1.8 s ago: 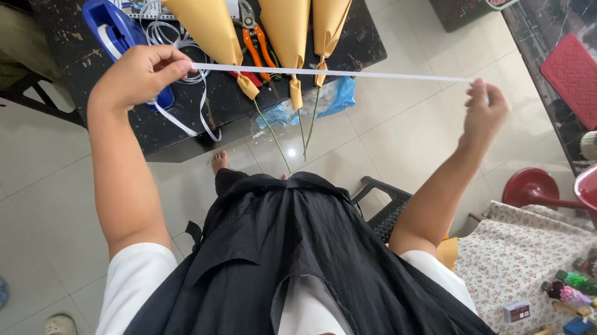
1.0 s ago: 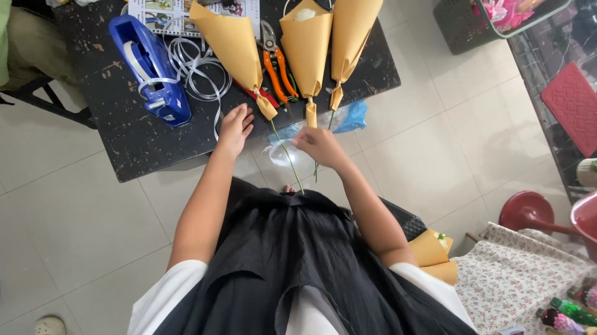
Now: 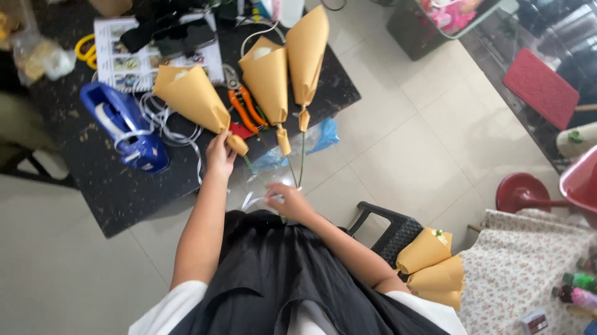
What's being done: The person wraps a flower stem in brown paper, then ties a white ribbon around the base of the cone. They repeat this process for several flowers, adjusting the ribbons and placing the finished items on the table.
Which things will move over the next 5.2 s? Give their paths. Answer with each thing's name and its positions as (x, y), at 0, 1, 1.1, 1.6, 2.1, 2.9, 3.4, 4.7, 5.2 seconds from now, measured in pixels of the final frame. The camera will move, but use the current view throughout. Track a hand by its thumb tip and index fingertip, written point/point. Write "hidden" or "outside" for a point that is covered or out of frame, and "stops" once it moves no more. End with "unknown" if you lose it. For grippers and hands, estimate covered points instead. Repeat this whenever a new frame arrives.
white rose in brown paper cone: (196, 100) (187, 56) (215, 65) (256, 85) (299, 96) (353, 221) (354, 251) (356, 253) (354, 257)
length of white ribbon: (258, 198) (250, 211) (253, 209) (258, 209) (298, 193) (366, 224) hidden hidden hidden
left hand: (229, 129)/(226, 132) (234, 130)/(231, 118) (243, 139)/(242, 126) (273, 160)/(257, 150) (261, 159)/(252, 153) (281, 214)/(281, 210) (291, 235)/(291, 232) (307, 251)/(287, 232) (305, 254)/(285, 236)
right hand: (268, 201)/(266, 199) (257, 208)/(258, 206) (259, 207)/(259, 206) (261, 210)/(263, 208) (317, 183)/(314, 179) (355, 234)/(372, 235) (346, 256)/(323, 242) (326, 262)/(311, 237) (325, 265)/(308, 240)

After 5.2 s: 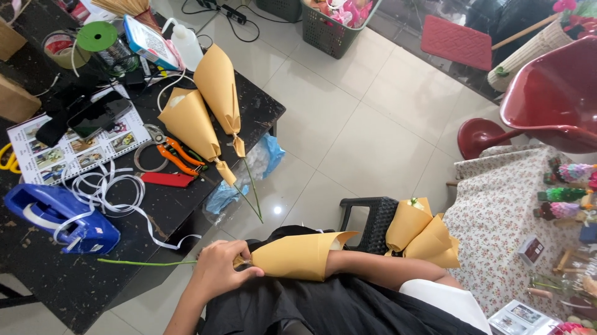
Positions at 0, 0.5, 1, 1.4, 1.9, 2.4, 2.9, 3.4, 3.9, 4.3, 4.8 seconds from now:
white rose in brown paper cone: (296, 256) (296, 257) (249, 215) (58, 191) (36, 171) (18, 129) (69, 129) (166, 145) (130, 130) (124, 144) (112, 146)
length of white ribbon: hidden hidden (305, 217) (236, 216) (123, 202) (99, 158) (155, 146) (175, 216) (152, 209) (153, 189) (143, 183)
left hand: (266, 272)/(244, 263) (266, 272)/(245, 263) (206, 257)/(204, 254) (124, 252)/(112, 246) (133, 208)/(120, 200) (76, 189)/(88, 181) (97, 195)/(103, 180) (155, 209)/(156, 207) (138, 194)/(143, 193) (143, 192)/(141, 190) (133, 185)/(133, 185)
right hand: (285, 275)/(264, 257) (291, 272)/(268, 261) (304, 209)/(286, 206) (229, 217)/(225, 210) (77, 176)/(84, 172) (116, 137)/(129, 135) (210, 106)/(219, 108) (168, 211)/(158, 197) (142, 202)/(159, 198) (142, 193)/(151, 193) (137, 184)/(140, 185)

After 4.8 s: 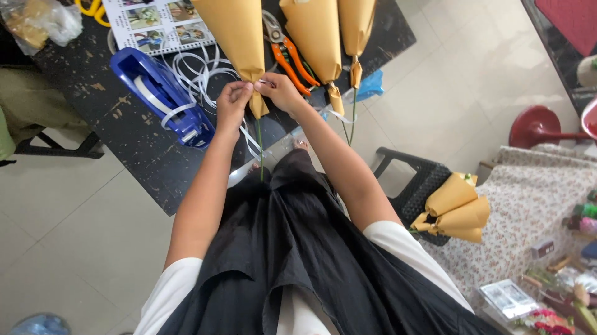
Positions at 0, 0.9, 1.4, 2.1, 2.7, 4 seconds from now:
white rose in brown paper cone: (237, 28) (246, 29) (264, 27) (212, 28) (219, 71) (228, 93)
length of white ribbon: (258, 85) (253, 89) (254, 88) (255, 111) (240, 128) (250, 143)
left hand: (249, 84)/(244, 83) (254, 89)/(246, 84) (243, 98)/(241, 98) (239, 136)/(241, 125) (210, 152)/(212, 149) (214, 162)/(211, 172)
right hand: (254, 84)/(255, 86) (257, 89)/(257, 88) (272, 83)/(273, 86) (262, 78)/(264, 79) (264, 111)/(264, 110) (277, 113)/(269, 110)

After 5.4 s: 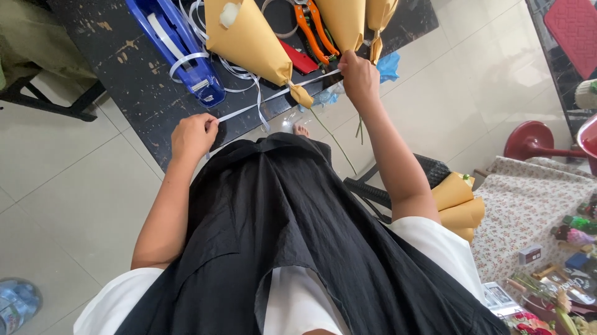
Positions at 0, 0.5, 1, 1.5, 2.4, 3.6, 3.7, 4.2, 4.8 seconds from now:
length of white ribbon: (282, 92) (275, 100) (281, 96) (284, 95) (300, 90) (292, 94) (294, 95) (297, 81) (287, 86)
left hand: (213, 121)/(215, 126) (209, 120)/(210, 121) (225, 118)/(224, 124) (235, 109)/(231, 115) (302, 80)/(301, 76) (289, 83)/(300, 86) (289, 84)/(300, 84) (243, 102)/(254, 98) (217, 123)/(226, 123)
right hand: (349, 68)/(345, 66) (318, 95)/(323, 94) (337, 62)/(338, 58) (326, 57)/(332, 52) (299, 69)/(297, 61) (293, 79)/(289, 72) (296, 81)/(288, 70) (342, 46)/(343, 41) (353, 41)/(352, 39)

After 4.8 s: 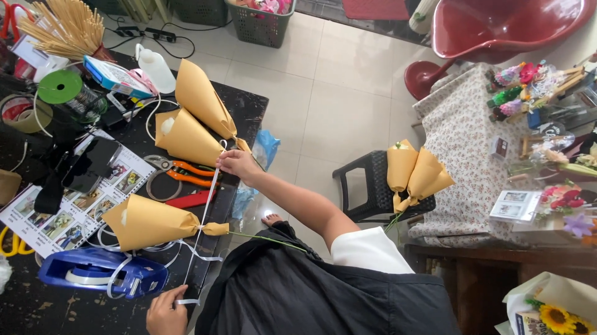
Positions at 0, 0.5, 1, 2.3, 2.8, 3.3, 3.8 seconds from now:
length of white ribbon: (201, 227) (198, 231) (203, 228) (196, 240) (202, 240) stops
left hand: (180, 294)/(186, 288) (171, 303)/(174, 296) (180, 297)/(182, 283) (196, 246)/(197, 243) (200, 247)/(201, 245) stops
right hand: (221, 160)/(220, 159) (223, 169)/(220, 168) (213, 206)/(206, 201) (195, 239)/(199, 238) (200, 233)/(208, 231) (207, 233)/(200, 227) (207, 235)/(205, 236)

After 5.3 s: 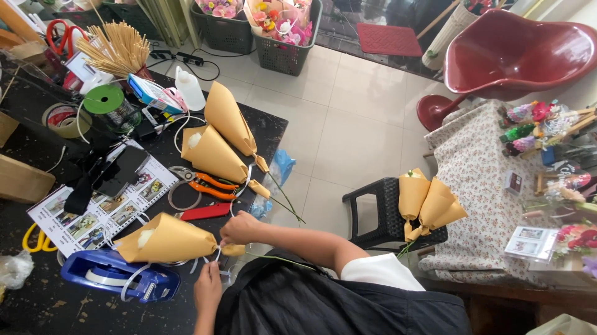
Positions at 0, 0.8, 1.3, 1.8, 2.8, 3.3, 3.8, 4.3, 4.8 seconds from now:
left hand: (214, 264)/(220, 265) (205, 265)/(214, 266) (204, 256)/(210, 246) (213, 249)/(210, 241) (220, 248)/(217, 244) (221, 245)/(220, 241) (222, 246)/(220, 242) (225, 248)/(222, 245) (226, 248)/(223, 244)
right hand: (220, 246)/(229, 238) (212, 238)/(217, 243) (215, 234)/(213, 239) (218, 240)/(212, 239) (220, 248)/(220, 245) (222, 247)/(220, 241) (223, 248)/(218, 236) (224, 248)/(227, 245) (222, 248)/(225, 243)

